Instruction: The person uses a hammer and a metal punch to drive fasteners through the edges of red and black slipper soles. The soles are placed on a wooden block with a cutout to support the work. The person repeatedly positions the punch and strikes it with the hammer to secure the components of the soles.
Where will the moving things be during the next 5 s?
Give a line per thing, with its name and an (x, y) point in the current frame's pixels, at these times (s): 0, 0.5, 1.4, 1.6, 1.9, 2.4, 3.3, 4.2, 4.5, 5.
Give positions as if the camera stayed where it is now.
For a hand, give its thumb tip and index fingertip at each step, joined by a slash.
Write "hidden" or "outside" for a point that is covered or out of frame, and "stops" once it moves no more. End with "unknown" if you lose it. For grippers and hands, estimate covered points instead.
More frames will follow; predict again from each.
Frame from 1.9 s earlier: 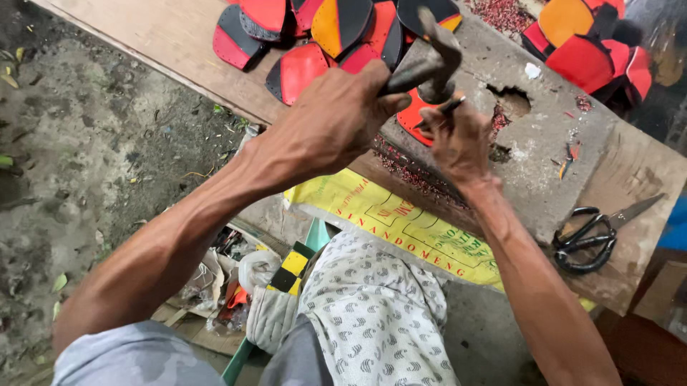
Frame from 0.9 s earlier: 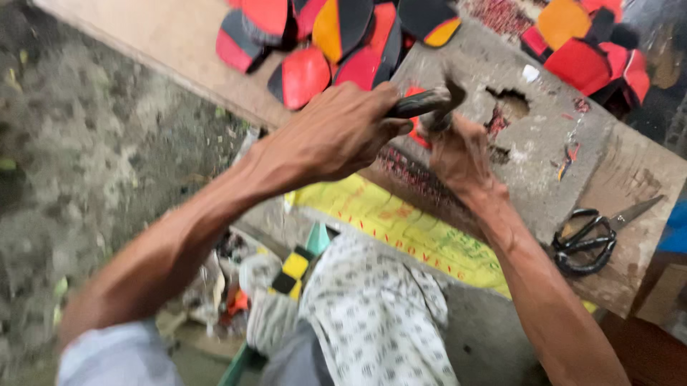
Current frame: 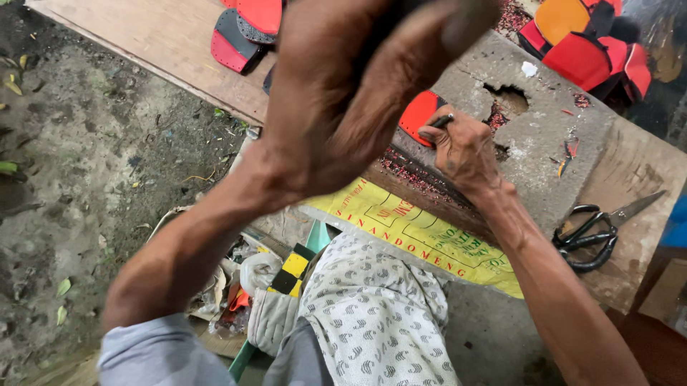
claw hammer with black handle: (398, 77) (395, 76) (386, 60) (395, 70) (443, 48) (434, 11) (392, 107) (431, 54) (430, 51) (439, 70)
metal punch: (440, 122) (436, 106) (442, 109) (439, 107) (433, 107) (423, 107) (451, 123) (451, 122) (450, 122) (448, 115)
red and black two-tone sole piece: (421, 116) (411, 112) (417, 105) (416, 108) (409, 126) (412, 126) (425, 104) (423, 101) (423, 99) (423, 106)
left hand: (440, 102)/(421, 89) (384, 100)/(357, 104) (375, 81)/(355, 85) (386, 91)/(360, 90) (418, 90)/(402, 79) (429, 92)/(402, 79) (378, 134)/(361, 124) (417, 89)/(411, 64) (411, 91)/(412, 61) (409, 91)/(415, 73)
right hand: (427, 125)/(434, 129) (420, 107)/(424, 111) (429, 107)/(430, 114) (426, 107)/(428, 112) (414, 103)/(420, 115) (416, 113)/(418, 106) (442, 118)/(439, 125) (442, 118)/(442, 120) (438, 118)/(438, 121) (431, 113)/(434, 122)

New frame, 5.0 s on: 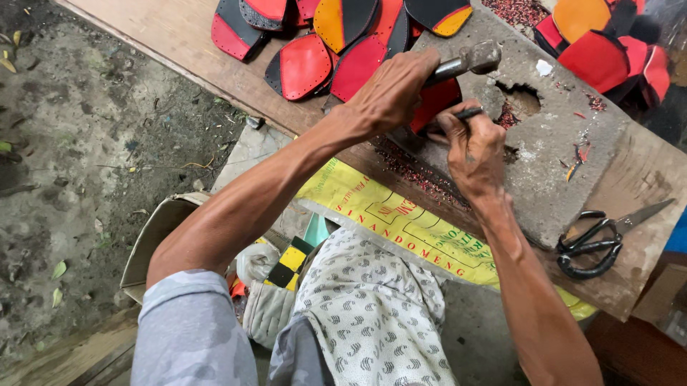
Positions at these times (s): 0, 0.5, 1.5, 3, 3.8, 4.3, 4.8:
claw hammer with black handle: (451, 68) (447, 67) (445, 65) (444, 91) (387, 56) (391, 60) (393, 55)
metal punch: (459, 116) (451, 115) (438, 114) hidden (478, 110) (443, 109) (443, 103)
left hand: (418, 89)/(426, 70) (417, 88)/(420, 73) (443, 86)/(406, 85) (423, 118)/(403, 112) (394, 99)/(376, 78) (392, 101)/(382, 81) (384, 88)/(381, 74)
right hand: (442, 114)/(443, 123) (436, 112)/(438, 120) (423, 117)/(432, 124) (440, 116)/(440, 120) (476, 99)/(472, 108) (433, 103)/(435, 111) (438, 92)/(439, 105)

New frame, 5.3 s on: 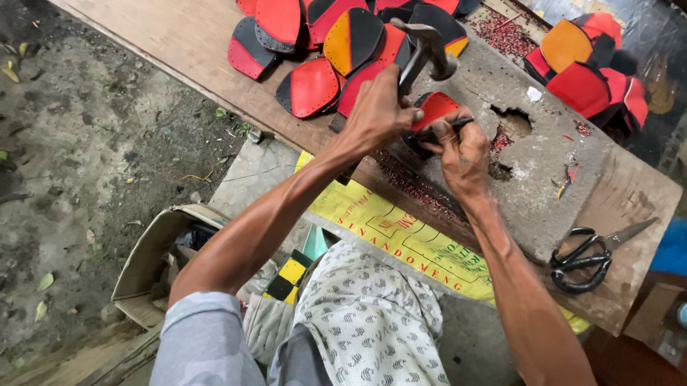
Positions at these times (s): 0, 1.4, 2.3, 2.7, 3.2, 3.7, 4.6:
claw hammer with black handle: (410, 73) (401, 84) (397, 101) (388, 61) (400, 40) (450, 60) (446, 89)
left hand: (413, 109)/(394, 93) (400, 117)/(392, 102) (402, 139)/(392, 96) (394, 95)/(376, 84) (408, 62)/(369, 71) (450, 85)/(417, 86) (418, 112)/(404, 103)
right hand: (437, 119)/(438, 127) (432, 123)/(433, 132) (433, 125)/(437, 132) (437, 115)/(436, 126) (435, 112)/(436, 122) (423, 119)/(433, 124) (430, 121)/(433, 114)

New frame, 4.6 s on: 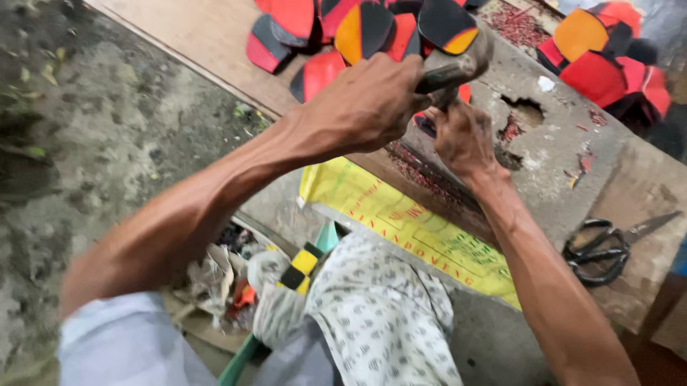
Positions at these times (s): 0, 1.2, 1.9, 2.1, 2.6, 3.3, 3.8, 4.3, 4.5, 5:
claw hammer with black handle: (442, 76) hidden (446, 70) (444, 71) (477, 56) (423, 94) (401, 105) (425, 52) (434, 60) (467, 89)
left hand: (414, 100)/(401, 92) (447, 26)/outside (434, 88)/(414, 87) (435, 89)/(412, 91) (451, 94)/(451, 73) (415, 110)/(396, 107) (389, 119)/(383, 117) (415, 71)/(387, 79) (422, 80)/(399, 82) (460, 106)/(438, 99)
right hand: (432, 113)/(436, 107) (435, 126)/(442, 137) (441, 114)/(445, 122) (443, 114)/(447, 118) (435, 120)/(440, 127) (454, 127)/(449, 129) (453, 115)/(456, 125) (454, 119)/(452, 124) (456, 122)/(454, 126) (444, 127)/(446, 133)

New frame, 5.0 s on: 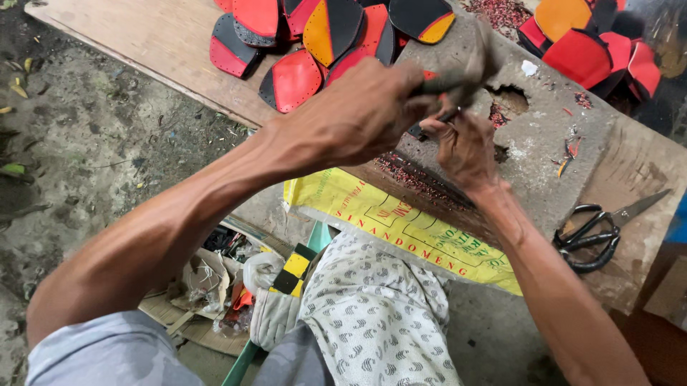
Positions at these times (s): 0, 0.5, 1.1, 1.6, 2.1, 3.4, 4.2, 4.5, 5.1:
claw hammer with black handle: (447, 79) (482, 58) (468, 74) (433, 100) (437, 112) (438, 127) (363, 71) (414, 87) (395, 78)
metal punch: (447, 116) (449, 115) (440, 122) (439, 113) hidden (608, 100) (485, 100) (459, 88) (579, 73)
red and black two-tone sole piece: (427, 109) hidden hidden (425, 98) (525, 91) (612, 60) stops
red sole piece with black edges: (577, 59) (577, 59) (577, 59) (577, 59) (577, 59) (564, 90) (437, 128) (438, 124) (430, 120)
left hand: (440, 99)/(416, 91) (451, 98)/(425, 85) (455, 93)/(432, 87) (421, 118)/(402, 108) (420, 122)/(425, 100) (419, 147)/(411, 125) (382, 98)/(358, 95) (421, 129)/(397, 106) (408, 119)/(385, 108)
right hand: (429, 117)/(432, 123) (434, 117)/(440, 123) (431, 120)/(431, 126) (427, 123)/(437, 125) (565, 109)/(561, 95) (578, 98)/(607, 92) (461, 102)/(464, 98) (488, 87)/(483, 93) (574, 64)/(575, 71)

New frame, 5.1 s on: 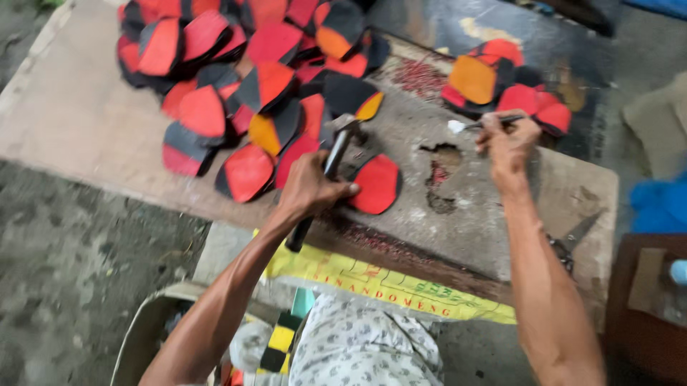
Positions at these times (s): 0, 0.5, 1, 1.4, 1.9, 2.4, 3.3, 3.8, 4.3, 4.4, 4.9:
claw hammer with black handle: (335, 157) (338, 147) (334, 149) (328, 151) (325, 151) (316, 144) (349, 152) (353, 152) (356, 148) (357, 147) (358, 138)
metal punch: (494, 121) (424, 175) (441, 165) (432, 153) (406, 169) (410, 156) (501, 122) (473, 122) (489, 119) (491, 117) (421, 174)
red sole piece with black edges: (376, 184) (373, 183) (371, 183) (373, 182) (374, 183) (390, 181) (373, 187) (380, 187) (381, 184) (382, 183) (376, 178)
left hand: (354, 189)/(332, 182) (352, 186)/(328, 174) (351, 186)/(330, 172) (347, 187)/(327, 173) (348, 188)/(326, 174) (343, 176)/(322, 165) (357, 197)/(356, 156) (363, 195)/(349, 172) (364, 193)/(349, 173) (364, 193)/(349, 172) (360, 186)/(342, 160)
right hand: (487, 114)/(490, 119) (411, 171)/(415, 170) (438, 156)/(434, 158) (439, 144)/(431, 145) (385, 174)/(403, 158) (397, 169)/(414, 167) (498, 116)/(500, 118) (468, 117)/(471, 119) (484, 113)/(487, 118) (483, 113)/(489, 118) (418, 167)/(416, 162)

